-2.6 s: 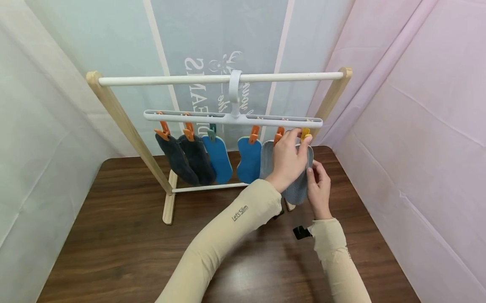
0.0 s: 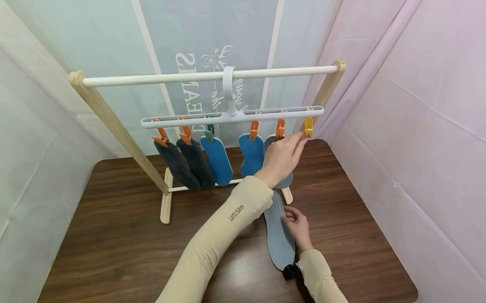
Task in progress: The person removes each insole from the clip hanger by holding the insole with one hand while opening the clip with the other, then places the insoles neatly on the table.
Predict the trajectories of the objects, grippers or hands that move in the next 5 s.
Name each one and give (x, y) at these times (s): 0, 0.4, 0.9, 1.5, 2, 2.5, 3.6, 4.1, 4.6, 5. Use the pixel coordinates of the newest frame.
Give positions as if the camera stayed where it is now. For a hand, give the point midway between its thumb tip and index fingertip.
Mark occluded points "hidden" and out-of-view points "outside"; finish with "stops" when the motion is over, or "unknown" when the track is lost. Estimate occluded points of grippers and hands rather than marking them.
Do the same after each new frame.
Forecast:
gray insole: (285, 178) (285, 178) (285, 178) (285, 178) (285, 178) (284, 163) (282, 168) (282, 168) (281, 172) (280, 176)
left hand: (312, 138) (315, 151) (303, 150) (281, 138) (283, 140) (282, 133) (286, 126) stops
right hand: (287, 214) (287, 214) (289, 213) (300, 192) (295, 168) (293, 169) (290, 173) (290, 173) (289, 176) (290, 181)

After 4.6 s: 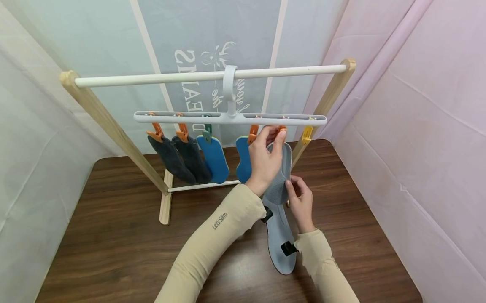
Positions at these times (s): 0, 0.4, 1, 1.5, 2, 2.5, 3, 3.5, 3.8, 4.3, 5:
gray insole: (282, 177) (281, 181) (282, 189) (284, 203) (283, 215) (281, 221) (280, 227) (280, 230) (280, 230) (280, 230) (276, 229)
left hand: (289, 128) (289, 128) (290, 128) (292, 129) (294, 139) (295, 150) (279, 151) (265, 148) (261, 147) (256, 146) (250, 144)
right hand: (290, 180) (291, 186) (295, 196) (298, 208) (297, 219) (294, 224) (293, 227) (294, 229) (293, 230) (293, 229) (281, 198)

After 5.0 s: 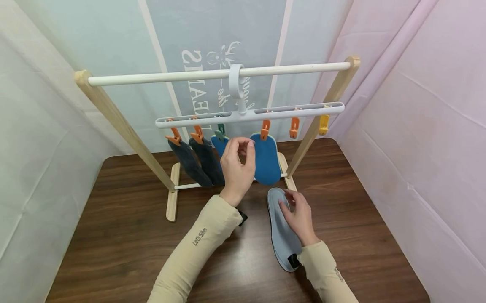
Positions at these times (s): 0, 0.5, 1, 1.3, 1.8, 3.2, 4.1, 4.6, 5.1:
blue insole: (266, 159) (266, 159) (262, 159) (261, 160) (263, 166) (258, 174) (261, 182) (261, 189) (261, 199)
left hand: (255, 142) (254, 139) (253, 136) (255, 133) (264, 130) (269, 123) (269, 127) (271, 130) (270, 131)
right hand: (286, 197) (282, 176) (275, 172) (276, 175) (274, 177) (269, 188) (272, 197) (272, 203) (272, 210)

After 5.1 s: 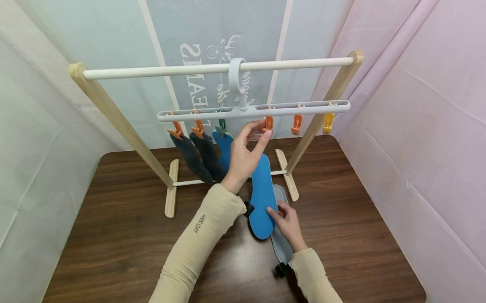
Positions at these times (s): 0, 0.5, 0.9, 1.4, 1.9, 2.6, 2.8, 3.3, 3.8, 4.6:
blue insole: (262, 197) (261, 203) (259, 209) (256, 216) (254, 223) (251, 228) stops
left hand: (271, 128) (271, 129) (267, 129) (265, 134) (263, 139) (259, 142) (257, 143) (248, 141) (242, 140) (232, 139)
right hand: (271, 208) (271, 214) (269, 219) (265, 227) (263, 232) (260, 236) (261, 236) (262, 240) (263, 240) (253, 225)

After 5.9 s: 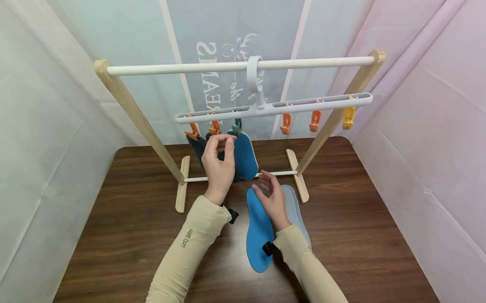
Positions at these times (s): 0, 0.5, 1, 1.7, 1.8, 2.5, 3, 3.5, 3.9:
blue insole: (245, 156) (245, 156) (243, 157) (243, 162) (244, 163) (248, 171) (251, 171) (252, 174) (255, 177)
left hand: (235, 139) (233, 137) (232, 136) (232, 129) (232, 128) (239, 125) stops
right hand: (262, 180) (258, 168) (254, 167) (254, 170) (254, 170) (253, 177) (254, 178) (256, 182) (261, 186)

